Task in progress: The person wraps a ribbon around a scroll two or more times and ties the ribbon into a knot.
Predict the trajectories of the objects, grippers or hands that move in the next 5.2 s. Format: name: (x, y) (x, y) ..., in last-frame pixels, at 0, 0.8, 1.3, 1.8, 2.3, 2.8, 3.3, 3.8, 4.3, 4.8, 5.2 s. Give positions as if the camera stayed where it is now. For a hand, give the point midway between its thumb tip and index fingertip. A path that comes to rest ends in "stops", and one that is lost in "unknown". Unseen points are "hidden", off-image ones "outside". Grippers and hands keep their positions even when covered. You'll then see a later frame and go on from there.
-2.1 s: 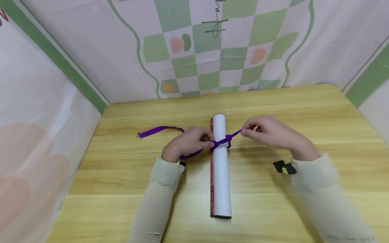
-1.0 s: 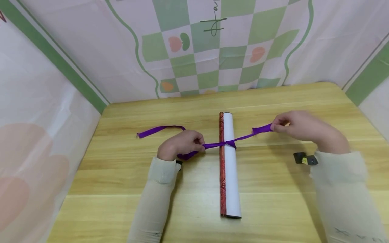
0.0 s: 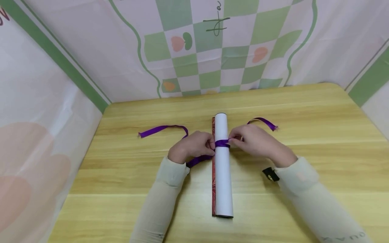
left hand: (222, 152) (214, 151) (215, 146) (207, 153) (221, 148) (230, 130) (234, 119) (231, 117) (227, 113) (225, 112) (222, 112)
right hand: (237, 142) (251, 143) (250, 143) (249, 152) (250, 152) (250, 151) (249, 149) (249, 146) (253, 147) (261, 137) (277, 116)

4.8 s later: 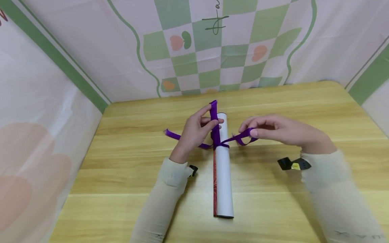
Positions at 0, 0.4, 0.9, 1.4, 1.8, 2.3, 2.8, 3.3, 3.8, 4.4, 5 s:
left hand: (224, 111) (222, 111) (223, 112) (223, 112) (224, 112) (222, 113) (225, 117) (223, 116) (218, 115) stops
right hand: (260, 135) (277, 114) (248, 126) (256, 117) (264, 126) (258, 115) (223, 123) (226, 156) (196, 158) (196, 171) (232, 178)

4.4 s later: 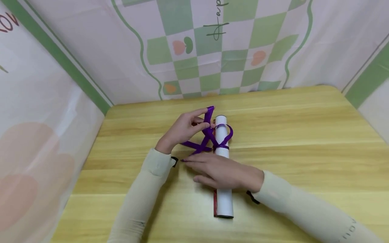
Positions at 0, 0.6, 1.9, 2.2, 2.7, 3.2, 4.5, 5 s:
right hand: (197, 171) (232, 176) (238, 165) (231, 163) (226, 151) (238, 134) (256, 157) (251, 142)

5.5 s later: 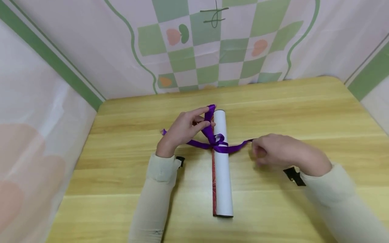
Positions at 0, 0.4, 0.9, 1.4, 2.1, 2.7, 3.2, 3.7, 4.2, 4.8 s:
right hand: (261, 152) (257, 141) (255, 144) (255, 154) (241, 151) stops

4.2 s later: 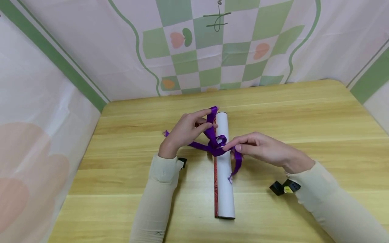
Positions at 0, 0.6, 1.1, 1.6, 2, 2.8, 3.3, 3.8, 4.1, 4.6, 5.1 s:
right hand: (240, 149) (240, 152) (238, 152) (237, 151) (237, 151) (239, 146) (236, 140) (235, 139) (235, 139) (233, 138) (229, 139)

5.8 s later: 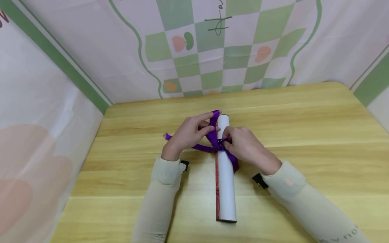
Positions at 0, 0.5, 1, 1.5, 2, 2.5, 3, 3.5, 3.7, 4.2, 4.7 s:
left hand: (222, 121) (222, 120) (221, 120) (221, 119) (220, 119) (219, 119) (216, 130) (211, 139) stops
right hand: (232, 141) (228, 136) (230, 140) (231, 142) (235, 134) (245, 124) (252, 136) (259, 142) stops

